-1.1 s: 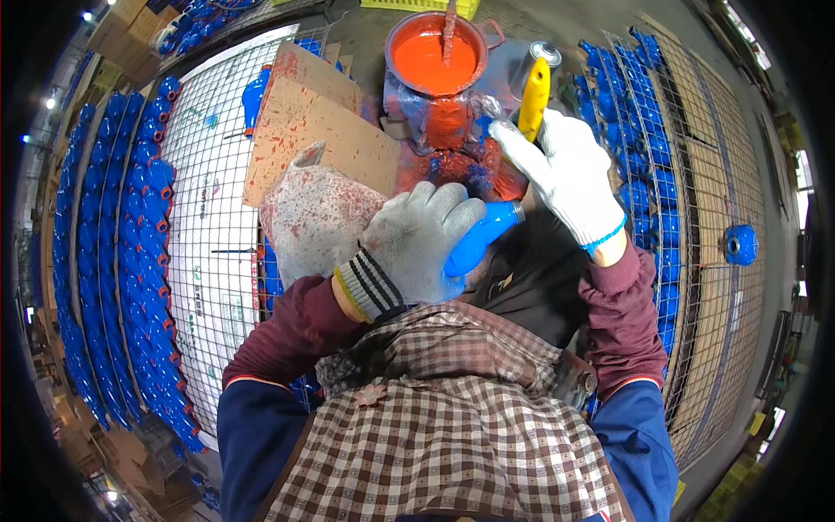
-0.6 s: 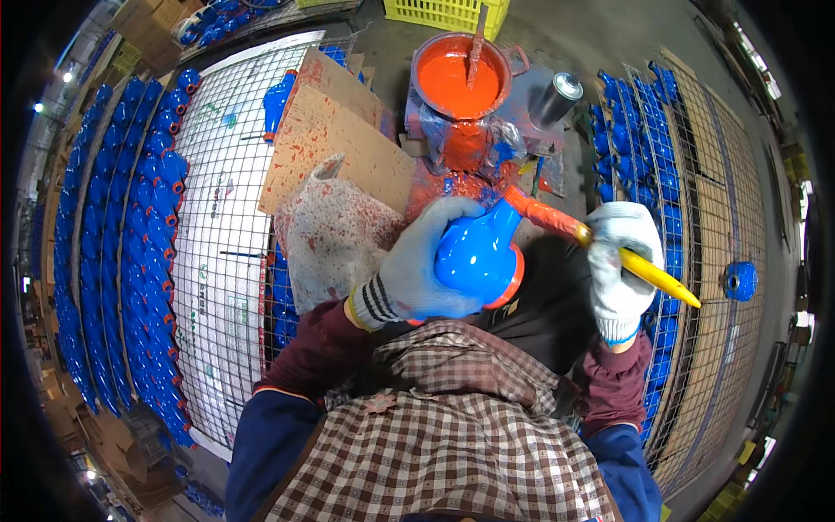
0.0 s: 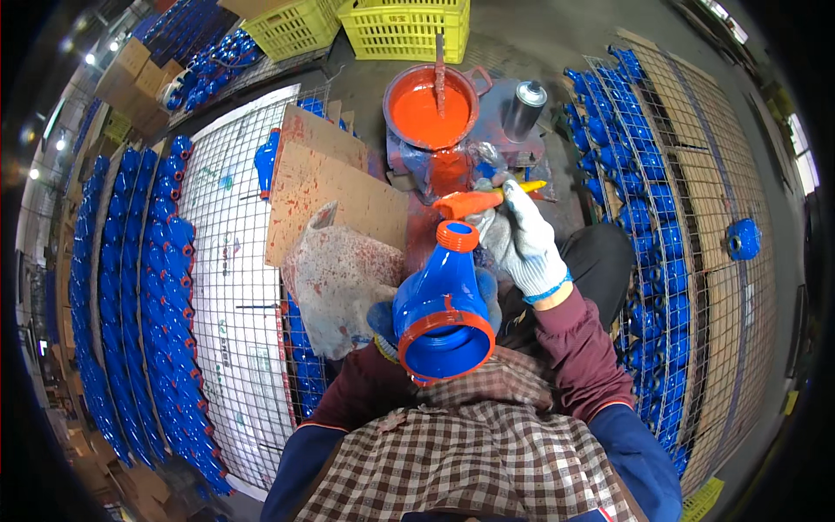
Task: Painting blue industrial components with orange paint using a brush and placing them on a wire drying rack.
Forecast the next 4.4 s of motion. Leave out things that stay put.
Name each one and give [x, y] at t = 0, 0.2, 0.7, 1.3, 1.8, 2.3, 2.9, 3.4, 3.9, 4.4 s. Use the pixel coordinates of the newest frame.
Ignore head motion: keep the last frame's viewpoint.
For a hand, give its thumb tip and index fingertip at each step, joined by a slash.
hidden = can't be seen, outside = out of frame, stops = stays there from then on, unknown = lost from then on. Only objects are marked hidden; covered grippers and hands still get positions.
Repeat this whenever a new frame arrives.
blue valve body with orange rims: [441, 311] [450, 301] [444, 258] [445, 258] [280, 148] [380, 159] [390, 161] [384, 165] [381, 166] [440, 208]
yellow-handled paintbrush: [489, 198] [521, 196] [611, 238] [533, 271] [581, 112] [533, 94] [502, 189] [530, 163] [558, 92] [576, 208]
spray can: [523, 111] [523, 111] [523, 111] [523, 111] [523, 111] [506, 115] [466, 222] [479, 196] [523, 102] [514, 101]
left hand: [406, 282]/[471, 267] [423, 275]/[468, 264] [459, 288]/[412, 225] [460, 285]/[412, 221] [327, 193]/[269, 159] [411, 180]/[359, 143] [417, 183]/[357, 144] [411, 184]/[352, 150] [417, 189]/[358, 149] [452, 232]/[417, 184]
right hand: [514, 186]/[497, 180] [543, 180]/[530, 173] [624, 262]/[613, 220] [458, 336]/[449, 305] [543, 114]/[564, 94] [493, 116]/[524, 83] [471, 250]/[464, 213] [468, 229]/[476, 195] [520, 96]/[544, 80] [599, 200]/[587, 197]

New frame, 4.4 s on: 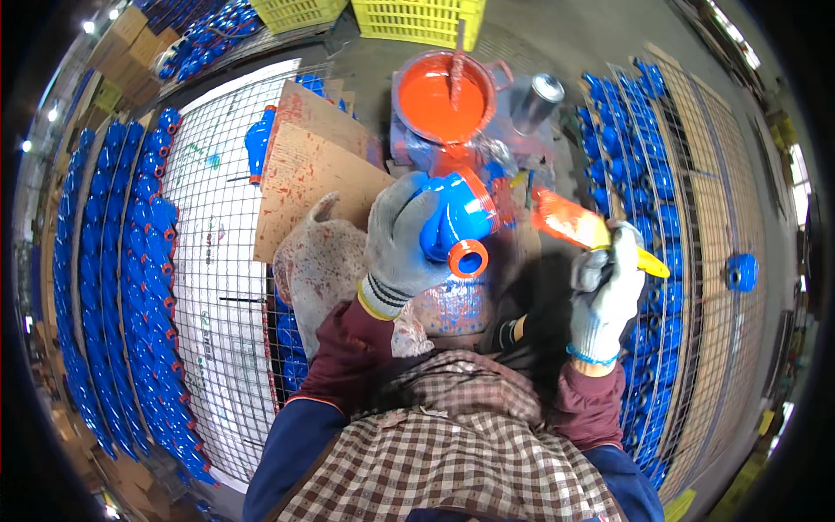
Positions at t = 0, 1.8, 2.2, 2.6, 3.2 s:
blue valve body with orange rims: [457, 219] [234, 425] [221, 467] hidden hidden
yellow-handled paintbrush: [600, 235] [617, 221] [570, 250] [638, 270] [741, 258]
left hand: [464, 244]/[437, 192] [241, 427]/[216, 420] [229, 465]/[211, 470] [235, 371]/[216, 357] [214, 354]/[175, 342]
right hand: [625, 231]/[612, 224] [611, 239]/[639, 214] [553, 262]/[590, 232] [636, 286]/[643, 263] [732, 271]/[731, 260]

